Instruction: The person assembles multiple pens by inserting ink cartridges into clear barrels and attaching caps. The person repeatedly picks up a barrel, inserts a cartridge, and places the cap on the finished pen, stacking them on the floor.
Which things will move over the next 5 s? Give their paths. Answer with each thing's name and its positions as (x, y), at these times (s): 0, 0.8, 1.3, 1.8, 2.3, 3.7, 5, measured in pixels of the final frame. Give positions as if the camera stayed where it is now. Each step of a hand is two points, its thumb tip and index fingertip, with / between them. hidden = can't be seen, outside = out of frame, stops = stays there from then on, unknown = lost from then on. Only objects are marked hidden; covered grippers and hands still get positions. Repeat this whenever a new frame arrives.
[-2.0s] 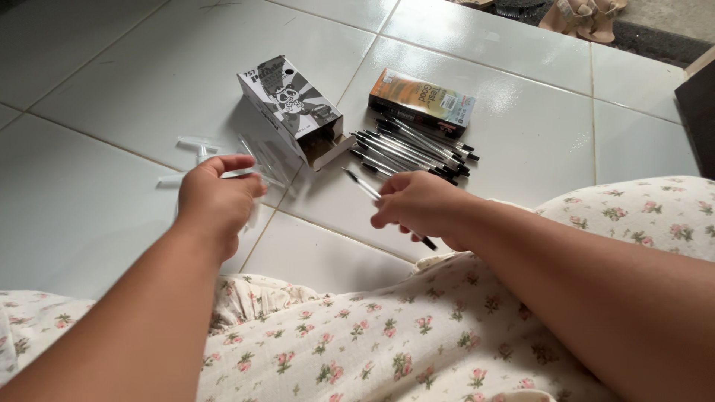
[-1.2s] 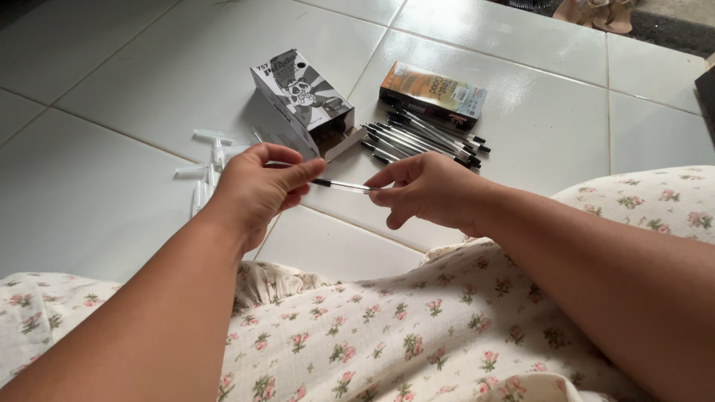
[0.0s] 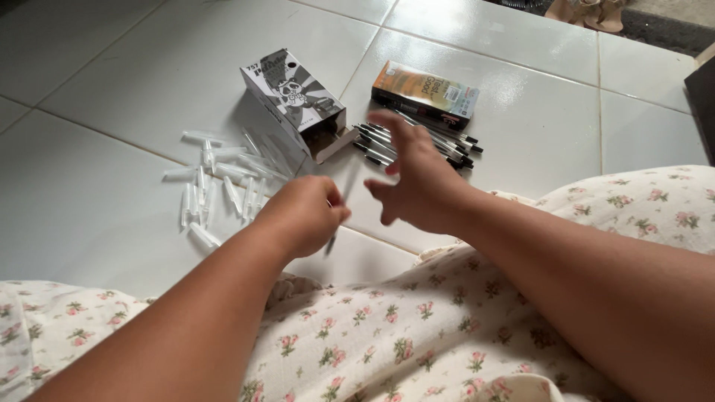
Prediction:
black and white panda pen box: (295, 103) (295, 103) (295, 87) (294, 98) (294, 94) stops
clear pen with black ends: (342, 207) (362, 156) (358, 141) (337, 141) (344, 124) hidden hidden
left hand: (348, 210)/(336, 206) (338, 130)/(328, 141) (310, 140)/(298, 133) (304, 151)/(303, 150) (311, 138)/(309, 137) (289, 174)/(280, 161) (301, 170)/(282, 167)
right hand: (367, 184)/(366, 122) (379, 183)/(387, 196) (357, 148)/(367, 158) (340, 164)/(343, 155) (345, 147)/(349, 135) (401, 200)/(403, 171) (349, 196)/(351, 204)

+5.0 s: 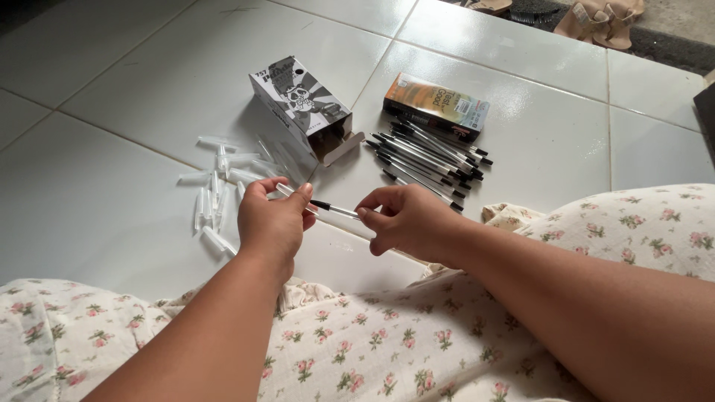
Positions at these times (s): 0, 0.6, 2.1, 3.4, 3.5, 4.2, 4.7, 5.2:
black and white panda pen box: (303, 108) (303, 108) (303, 108) (303, 108) (303, 108) (303, 108) (303, 108) (297, 88)
clear pen with black ends: (360, 217) (355, 216) (405, 188) (347, 175) (350, 175) (359, 145) (344, 123) (339, 131)
translucent pen cap: (290, 193) (308, 209) (393, 214) hidden hidden hidden hidden hidden
left hand: (308, 186)/(288, 182) (334, 194)/(320, 200) (387, 218)/(388, 219) (310, 191)/(306, 186) (311, 194)/(303, 183) (315, 200)/(306, 188) (320, 204)/(314, 194) (331, 148)/(320, 142)
right hand: (356, 215)/(357, 222) (365, 221)/(366, 223) (408, 169)/(404, 158) (392, 218)/(389, 205) (395, 216)/(390, 206) (368, 172)/(367, 161) (344, 153)/(349, 147) (343, 156)/(350, 150)

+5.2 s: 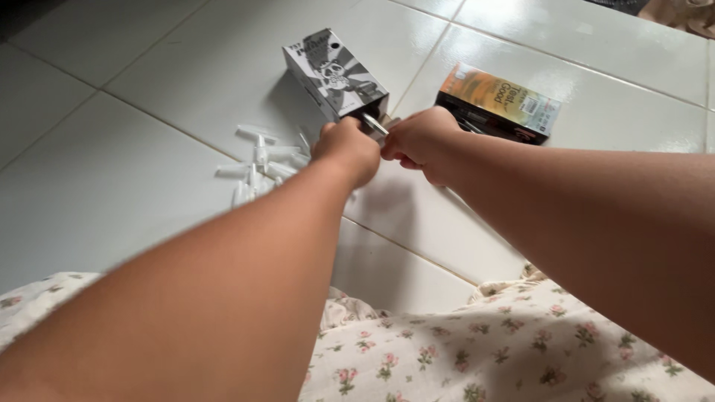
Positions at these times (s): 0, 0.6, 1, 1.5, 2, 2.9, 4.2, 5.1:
black and white panda pen box: (335, 80) (334, 100) (343, 97) (344, 108) (318, 110) (315, 121) (414, 219) (385, 180)
left hand: (369, 146)/(356, 137) (371, 149)/(376, 151) (366, 133)/(377, 137) (372, 139)/(381, 144) (362, 152)/(361, 144) (333, 156)/(317, 138) (408, 202)/(391, 194) (366, 171)/(347, 131)
right hand: (381, 153)/(389, 147) (383, 155)/(387, 148) (387, 162)/(389, 136) (395, 136)/(405, 140) (368, 142)/(373, 138) (363, 141)/(403, 102) (449, 155)/(455, 183) (449, 147)/(437, 159)

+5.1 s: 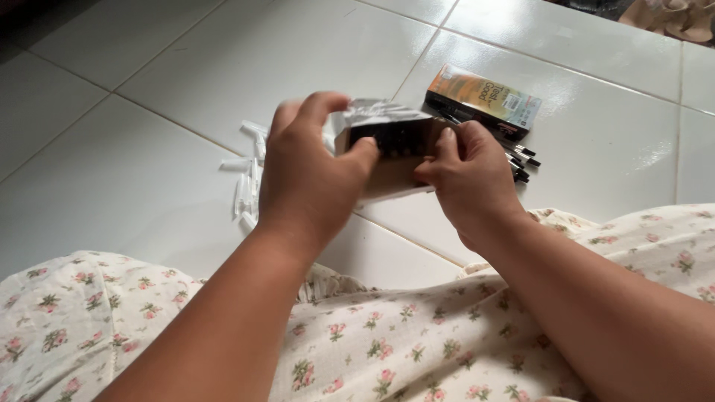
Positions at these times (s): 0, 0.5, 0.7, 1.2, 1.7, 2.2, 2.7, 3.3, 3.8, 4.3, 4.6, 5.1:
black and white panda pen box: (382, 145) (355, 95) (353, 88) stops
clear pen with black ends: hidden (468, 201) (468, 201) (460, 204) (443, 179) (422, 178) (415, 194) (412, 193) (403, 173) (358, 165) (401, 154) (361, 115)
translucent pen cap: hidden hidden hidden hidden (346, 151) (356, 171) (381, 193) (388, 189) hidden hidden hidden hidden
left hand: (365, 148)/(348, 114) (346, 138)/(344, 110) (328, 139)/(325, 109) (324, 189)/(335, 187) (345, 156)/(346, 151) (364, 168)/(362, 160) (385, 177)/(379, 208) (397, 174)/(391, 199) (399, 186)/(387, 188) (370, 156)/(369, 171) (344, 162)/(333, 146) (341, 178)/(324, 152)
right hand: (438, 131)/(428, 143) (393, 144)/(389, 131) (407, 143)/(409, 112) (469, 235)/(470, 210) (439, 200)/(443, 183) (425, 188)/(417, 181) (442, 204)/(431, 199) (445, 200)/(431, 201) (411, 173)/(402, 154) (405, 201)/(398, 201) (429, 186)/(426, 181) (360, 132)/(363, 124)

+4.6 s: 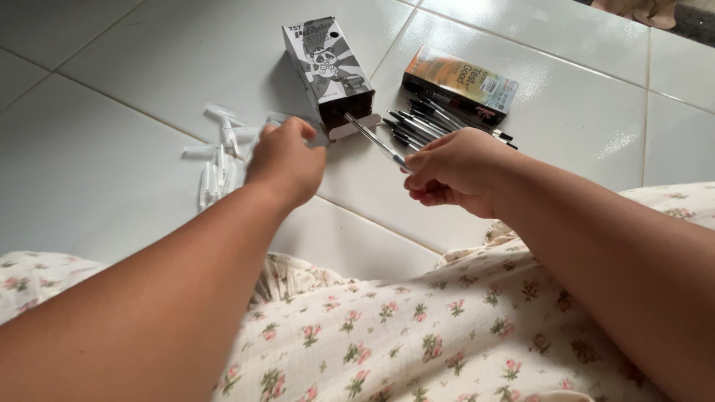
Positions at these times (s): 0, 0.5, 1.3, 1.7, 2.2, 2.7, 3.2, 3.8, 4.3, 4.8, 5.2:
black and white panda pen box: (327, 75) (327, 75) (327, 75) (327, 75) (323, 59) (325, 68) stops
clear pen with black ends: (378, 142) (336, 102) hidden hidden hidden hidden hidden hidden hidden hidden hidden
clear pen with black ends: hidden hidden hidden hidden hidden hidden (432, 183) (394, 172) (388, 163) (391, 167) (382, 180)
translucent pen cap: hidden hidden hidden hidden hidden hidden hidden hidden (319, 140) (324, 163) (349, 178)
left hand: (319, 151)/(308, 134) (317, 168)/(299, 141) (309, 155)/(294, 145) (328, 127)/(309, 117) (308, 105)/(313, 73) (312, 131)/(295, 117) (309, 169)/(286, 157) (307, 147)/(306, 157) (318, 145)/(318, 145) (325, 158)/(329, 165) (351, 169)/(352, 177)
right hand: (406, 174)/(403, 169) (336, 120)/(339, 112) (410, 148)/(411, 149) (400, 147)/(400, 150) (356, 134)/(350, 85) (398, 157)/(405, 129) (439, 198)/(445, 212) (404, 177)/(408, 187) (401, 162)/(399, 173) (408, 167)/(406, 172) (403, 178)/(402, 186)

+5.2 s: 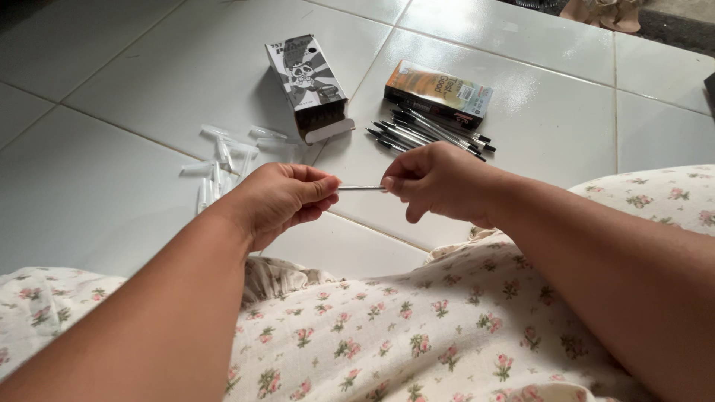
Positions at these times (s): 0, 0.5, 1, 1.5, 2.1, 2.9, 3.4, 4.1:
black and white panda pen box: (307, 86) (300, 81) (317, 88) (352, 161) (327, 151) (321, 156) (331, 60) (332, 101)
clear pen with black ends: (366, 189) (395, 160) (428, 85) (444, 55) (398, 72) hidden hidden hidden
translucent pen cap: (334, 189) (383, 109) (464, 28) hidden hidden hidden hidden hidden
left hand: (335, 180)/(337, 187) (316, 121)/(301, 134) (301, 104)/(282, 62) (326, 125)/(319, 104) (328, 157)/(285, 92) (308, 170)/(275, 101) (298, 29)/outside (305, 142)/(277, 123)
right hand: (385, 186)/(386, 194) (395, 176)/(394, 174) (420, 123)/(486, 16) (434, 62)/(472, 26) (426, 61)/outside (393, 147)/(389, 104) (405, 179)/(409, 134) (391, 202)/(389, 181)

